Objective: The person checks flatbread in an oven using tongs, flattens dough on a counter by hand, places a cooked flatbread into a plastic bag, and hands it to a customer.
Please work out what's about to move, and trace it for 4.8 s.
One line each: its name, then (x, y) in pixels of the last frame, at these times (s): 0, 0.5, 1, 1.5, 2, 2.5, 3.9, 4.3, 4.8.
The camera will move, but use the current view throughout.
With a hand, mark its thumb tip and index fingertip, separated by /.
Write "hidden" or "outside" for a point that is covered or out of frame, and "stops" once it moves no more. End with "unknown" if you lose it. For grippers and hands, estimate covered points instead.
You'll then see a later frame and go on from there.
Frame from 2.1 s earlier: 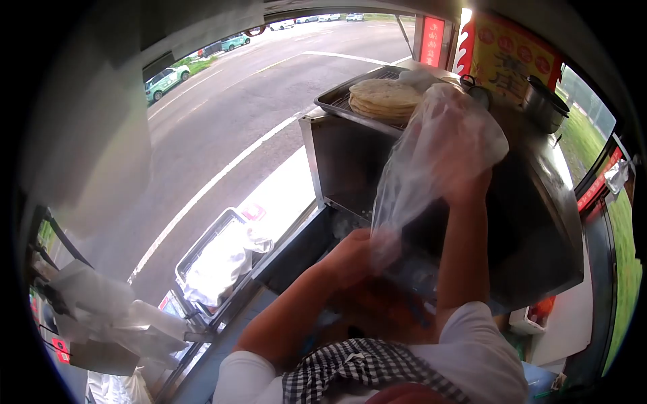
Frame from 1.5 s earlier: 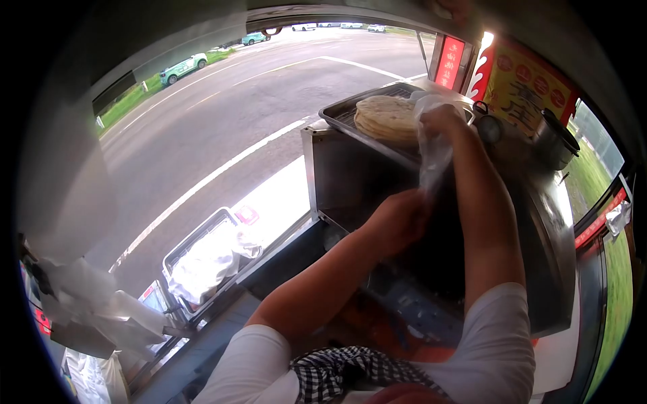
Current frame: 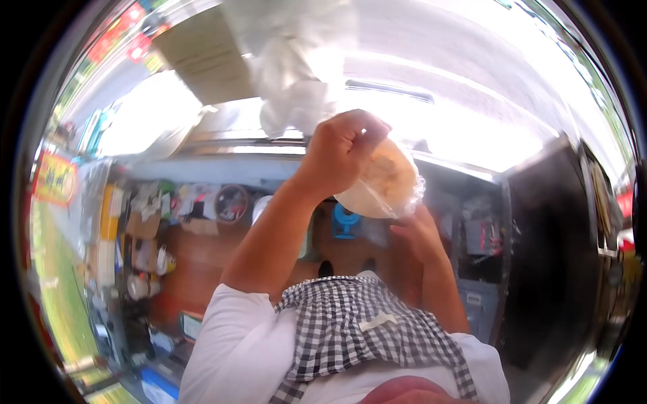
clear plastic bag: (386, 180) (256, 220) (171, 272) (116, 177) (143, 83) (149, 85) (87, 124) hidden hidden
round cooked flatbread: (378, 182) (250, 227) (179, 274) (120, 181) (150, 83) (153, 85) (88, 126) hidden hidden
left hand: (382, 131)/(382, 135) (221, 193)/(222, 191) (163, 253)/(158, 248) (140, 280)/(138, 278) (170, 297)/(172, 301) (157, 285)/(160, 287) (170, 278)/(173, 281) (176, 277)/(177, 280) (179, 279)/(178, 282)
right hand: (406, 211)/(405, 198) (292, 203)/(289, 200) (183, 237)/(178, 233) (103, 135)/(102, 133) (142, 58)/(143, 57) (153, 64)/(157, 59) (207, 203)/(212, 200) (240, 237)/(245, 235) (286, 317)/(285, 317)

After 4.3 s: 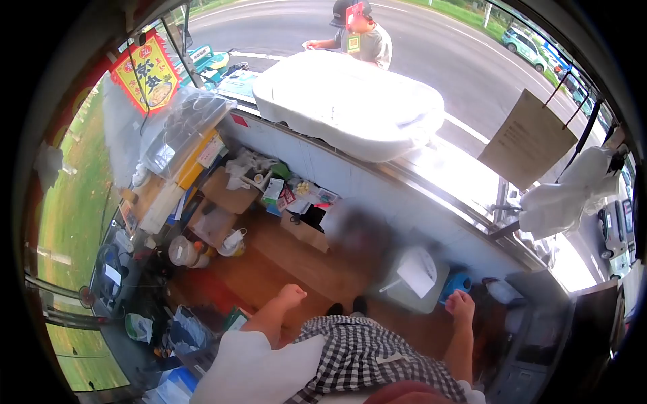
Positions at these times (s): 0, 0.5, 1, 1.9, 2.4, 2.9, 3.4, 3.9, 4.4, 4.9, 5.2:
left hand: (305, 292)/(302, 295) (317, 298)/(313, 301) (398, 296)/(394, 297) (488, 306)/(484, 304) (494, 314)/(490, 312) (490, 326)/(485, 324) (507, 305)/(502, 305) (497, 309)/(491, 308) (516, 293)/(512, 292) (529, 269)/(527, 266) (536, 246)/(535, 237)
right hand: (455, 292)/(454, 290) (443, 365)/(439, 365) outside outside (538, 388)/(535, 385) (586, 372)/(585, 369) (581, 366)/(580, 364) (577, 365)/(576, 362) (578, 342)/(577, 339) (576, 307)/(575, 304) (570, 270)/(568, 269)

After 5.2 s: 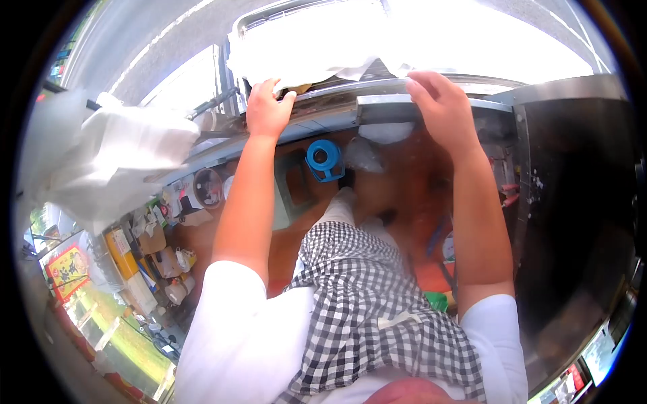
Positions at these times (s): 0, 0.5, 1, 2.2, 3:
small white cover cloth: (313, 48) (314, 48) (312, 48) outside (315, 49)
left hand: (290, 94)/(278, 82) (262, 39)/(260, 46) (272, 73)/(270, 50) outside (279, 102)/(278, 95)
right hand: (413, 85)/(413, 78) (343, 68)/(347, 58) (353, 62)/(352, 54) outside (412, 54)/(420, 44)

